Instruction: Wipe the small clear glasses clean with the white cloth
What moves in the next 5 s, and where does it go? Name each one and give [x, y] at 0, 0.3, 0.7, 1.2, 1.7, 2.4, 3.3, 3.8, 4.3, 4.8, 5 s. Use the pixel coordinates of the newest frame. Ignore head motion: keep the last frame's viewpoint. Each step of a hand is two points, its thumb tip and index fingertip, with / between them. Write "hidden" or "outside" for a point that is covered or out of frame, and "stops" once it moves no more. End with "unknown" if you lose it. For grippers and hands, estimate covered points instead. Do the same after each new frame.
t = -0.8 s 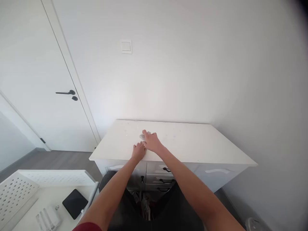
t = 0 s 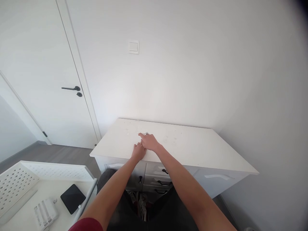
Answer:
white cloth: [146, 134] [146, 134] [145, 134] [148, 142] [152, 155] [165, 175] [166, 183] [166, 194] [165, 196] [173, 178] [162, 179]
small clear stemmed glass: hidden hidden hidden hidden [149, 156] [161, 180] [156, 184] [158, 196] [159, 197] [161, 178] [158, 176]
left hand: [148, 148]/[146, 145] [148, 149]/[146, 145] [148, 149]/[146, 145] [148, 148]/[146, 145] [147, 158]/[143, 161] [161, 177]/[157, 194] [151, 191]/[151, 192] [152, 200]/[151, 199] [156, 198]/[150, 199] [158, 184]/[154, 195] [156, 185]/[155, 193]
right hand: [143, 140]/[139, 138] [140, 141]/[142, 139] [139, 141]/[141, 139] [139, 141]/[141, 139] [157, 145]/[153, 143] [170, 178]/[163, 170] [176, 184]/[169, 178] [171, 198]/[164, 187] [169, 203]/[163, 188] [177, 180]/[170, 171] [166, 189]/[167, 167]

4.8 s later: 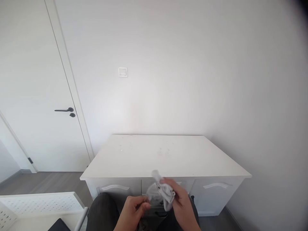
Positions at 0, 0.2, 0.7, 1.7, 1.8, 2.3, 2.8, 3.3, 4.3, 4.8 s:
white cloth: [164, 191] [154, 195] [161, 212] [154, 194] [154, 193] [159, 186] [156, 184] [155, 187] [155, 179] [153, 184]
small clear stemmed glass: [154, 194] [151, 193] [152, 209] [152, 205] [152, 204] [153, 196] [150, 192] [150, 193] hidden hidden
left hand: [150, 201]/[146, 215] [148, 202]/[149, 212] [148, 204]/[144, 230] [147, 203]/[153, 228] [146, 203]/[153, 226] [154, 201]/[154, 213] [146, 194]/[153, 210] [145, 195]/[153, 211] [149, 191]/[152, 214] [151, 197]/[151, 211]
right hand: [168, 193]/[160, 185] [158, 205]/[158, 181] [157, 220]/[149, 205] unknown

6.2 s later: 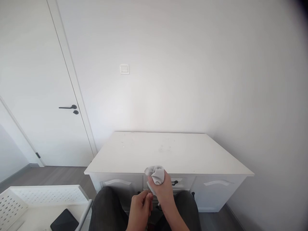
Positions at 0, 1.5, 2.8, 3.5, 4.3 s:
white cloth: [156, 176] [152, 196] [161, 190] [152, 205] [160, 191]
small clear stemmed glass: hidden [145, 189] [150, 192] [144, 197] [147, 192]
left hand: [153, 192]/[151, 209] [150, 186]/[146, 174] [157, 201]/[153, 186] [152, 200]/[150, 191] [152, 191]/[147, 178]
right hand: [148, 179]/[153, 178] [141, 207]/[142, 195] [141, 199]/[144, 189] [138, 223]/[136, 194] [147, 199]/[152, 183]

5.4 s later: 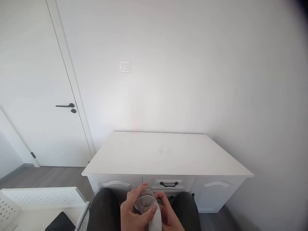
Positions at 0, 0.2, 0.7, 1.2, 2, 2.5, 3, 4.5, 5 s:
white cloth: [155, 217] [152, 214] [151, 212] [151, 221] [172, 207] [158, 218] outside [154, 202] [169, 213]
small clear stemmed glass: [146, 201] [154, 209] [154, 213] [148, 201] [155, 217] [146, 207] hidden outside [147, 207]
left hand: [154, 201]/[147, 187] [164, 218]/[159, 196] [163, 220]/[156, 196] [150, 199]/[153, 194] outside/[159, 205] [147, 213]/[153, 199] unknown
right hand: [156, 220]/[150, 200] [147, 219]/[143, 202] [150, 210]/[150, 204] [145, 217]/[144, 217] [172, 188]/[171, 185] [168, 224]/[158, 219] outside/[148, 208] [156, 225]/[155, 209] [170, 204]/[165, 208]

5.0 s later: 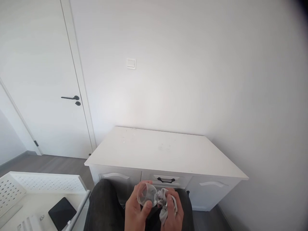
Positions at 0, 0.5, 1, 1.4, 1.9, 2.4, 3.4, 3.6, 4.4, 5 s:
white cloth: [166, 203] [164, 205] [166, 211] [168, 210] [166, 210] hidden hidden hidden hidden hidden
small clear stemmed glass: [147, 195] [155, 197] [165, 204] [174, 198] [178, 199] [175, 195] [170, 194] [171, 191] [179, 147] [176, 146]
left hand: [152, 201]/[151, 184] [157, 210]/[155, 188] [162, 227]/[162, 193] [165, 217]/[164, 187] [171, 224]/[168, 192] [168, 221]/[164, 190] [164, 210]/[160, 187] [166, 209]/[163, 187] [155, 214]/[152, 210] [157, 220]/[156, 215]
right hand: [168, 195]/[163, 198] [166, 185]/[164, 197] [165, 187]/[164, 198] [167, 187]/[164, 196] [170, 188]/[166, 195] unknown

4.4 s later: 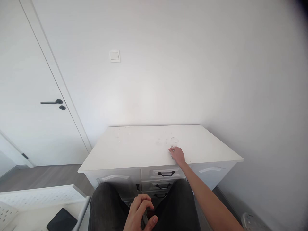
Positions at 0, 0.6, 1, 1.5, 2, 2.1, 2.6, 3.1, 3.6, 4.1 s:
white cloth: hidden hidden [173, 152] [143, 198] [141, 189] [139, 184] [145, 183] [139, 202] [146, 192] [145, 180]
left hand: [156, 216]/[153, 212] [159, 221]/[157, 215] [158, 216]/[157, 213] [139, 196]/[141, 198] [132, 167]/[134, 173] [133, 165]/[135, 172] [125, 160]/[129, 166] [114, 165]/[118, 170] [128, 177]/[129, 171] [131, 173]/[133, 174]
right hand: [170, 149]/[172, 150] [167, 149]/[169, 150] [169, 152]/[173, 149] [147, 188]/[143, 184] [151, 175]/[149, 183] [154, 170]/[150, 176] [156, 168]/[149, 163] [159, 179]/[141, 187] [158, 174]/[159, 164] [154, 176]/[153, 166]

